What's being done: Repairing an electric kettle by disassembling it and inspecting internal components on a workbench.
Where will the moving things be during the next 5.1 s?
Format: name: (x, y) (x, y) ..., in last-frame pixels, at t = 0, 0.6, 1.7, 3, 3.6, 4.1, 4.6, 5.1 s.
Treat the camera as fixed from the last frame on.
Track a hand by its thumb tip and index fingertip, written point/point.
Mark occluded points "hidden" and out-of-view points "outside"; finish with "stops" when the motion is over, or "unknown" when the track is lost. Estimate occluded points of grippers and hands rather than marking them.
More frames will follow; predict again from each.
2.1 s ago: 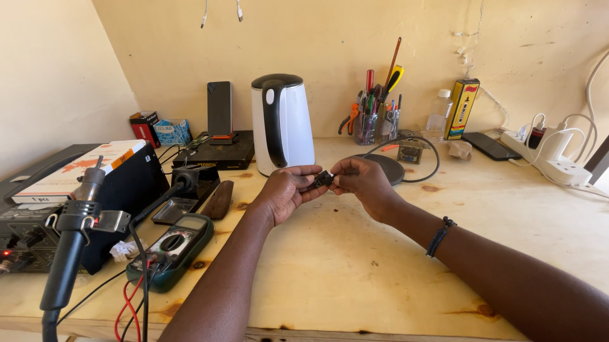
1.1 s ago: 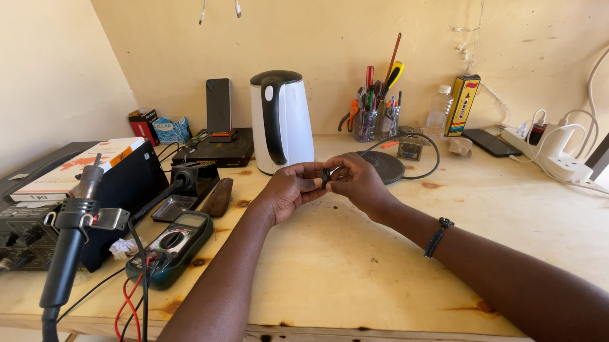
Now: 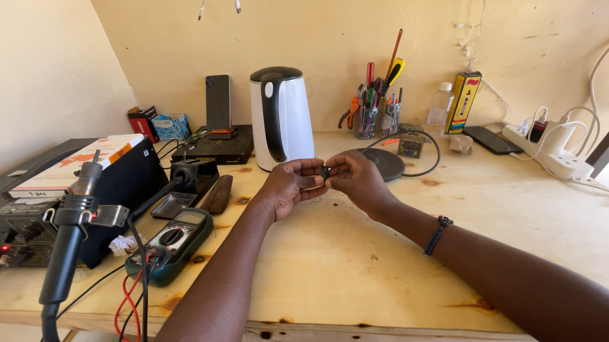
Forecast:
small black kettle switch: (324, 172) (328, 173) (325, 173) (309, 168) (305, 174) hidden hidden hidden
left hand: (322, 182)/(322, 161) (327, 180)/(327, 161) (322, 175)/(322, 161) (308, 168)/(311, 155) (304, 173)/(308, 159) (312, 189)/(314, 183) (314, 202)/(319, 197) (320, 188)/(319, 187)
right hand: (326, 186)/(328, 166) (329, 182)/(330, 164) (324, 184)/(328, 165) (328, 189)/(326, 177) (314, 204)/(319, 200) (313, 204)/(321, 202) (316, 207)/(324, 203) (327, 187)/(323, 185)

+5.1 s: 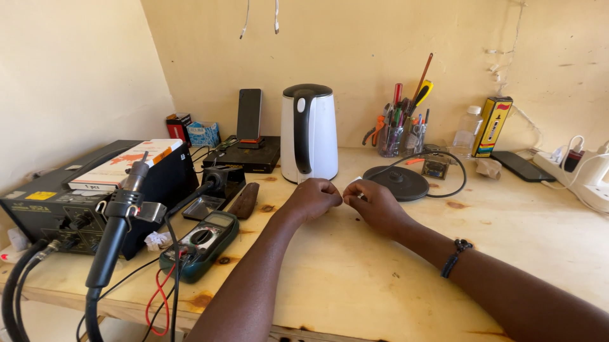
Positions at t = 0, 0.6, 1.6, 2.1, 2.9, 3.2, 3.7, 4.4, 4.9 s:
small black kettle switch: hidden (347, 190) (352, 202) stops
left hand: (342, 202)/(341, 200) (346, 200)/(343, 179) (348, 204)/(348, 191) (349, 207)/(350, 193) (350, 206)/(353, 194) (347, 201)/(349, 189) (349, 206)/(352, 191) (350, 207)/(352, 196) (350, 207)/(353, 197)
right hand: (349, 201)/(345, 199) (356, 185)/(355, 182) (356, 192)/(352, 189) (356, 196)/(356, 191) (356, 199)/(355, 194) (356, 200)/(354, 193) (355, 200)/(356, 192) (361, 200)/(359, 188) (357, 199)/(359, 181)

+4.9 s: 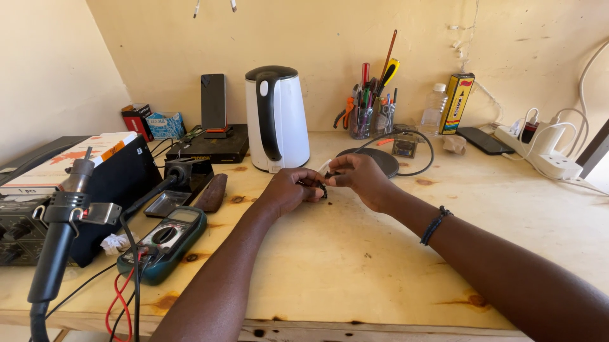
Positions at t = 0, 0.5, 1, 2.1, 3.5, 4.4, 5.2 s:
right hand: (329, 185)/(331, 166) (330, 179)/(330, 170) (333, 176)/(329, 170) (325, 199)/(321, 181) (322, 199)/(316, 180) (321, 198)/(315, 179) (325, 200)/(320, 184)

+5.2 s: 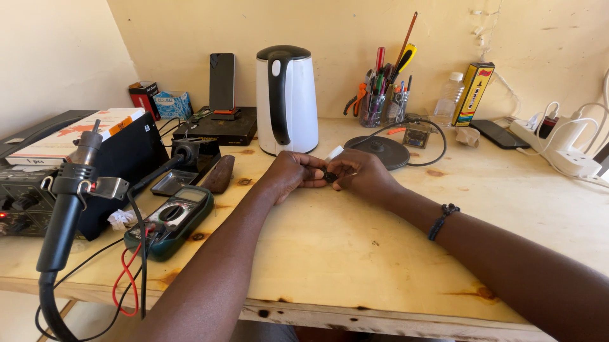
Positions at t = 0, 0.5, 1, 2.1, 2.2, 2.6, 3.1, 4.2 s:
right hand: (334, 188)/(329, 170) (345, 173)/(334, 160) (333, 181)/(335, 161) (339, 162)/(332, 159) (338, 165)/(329, 163) (336, 164)/(330, 161) (335, 164)/(332, 165) (337, 160)/(336, 163)

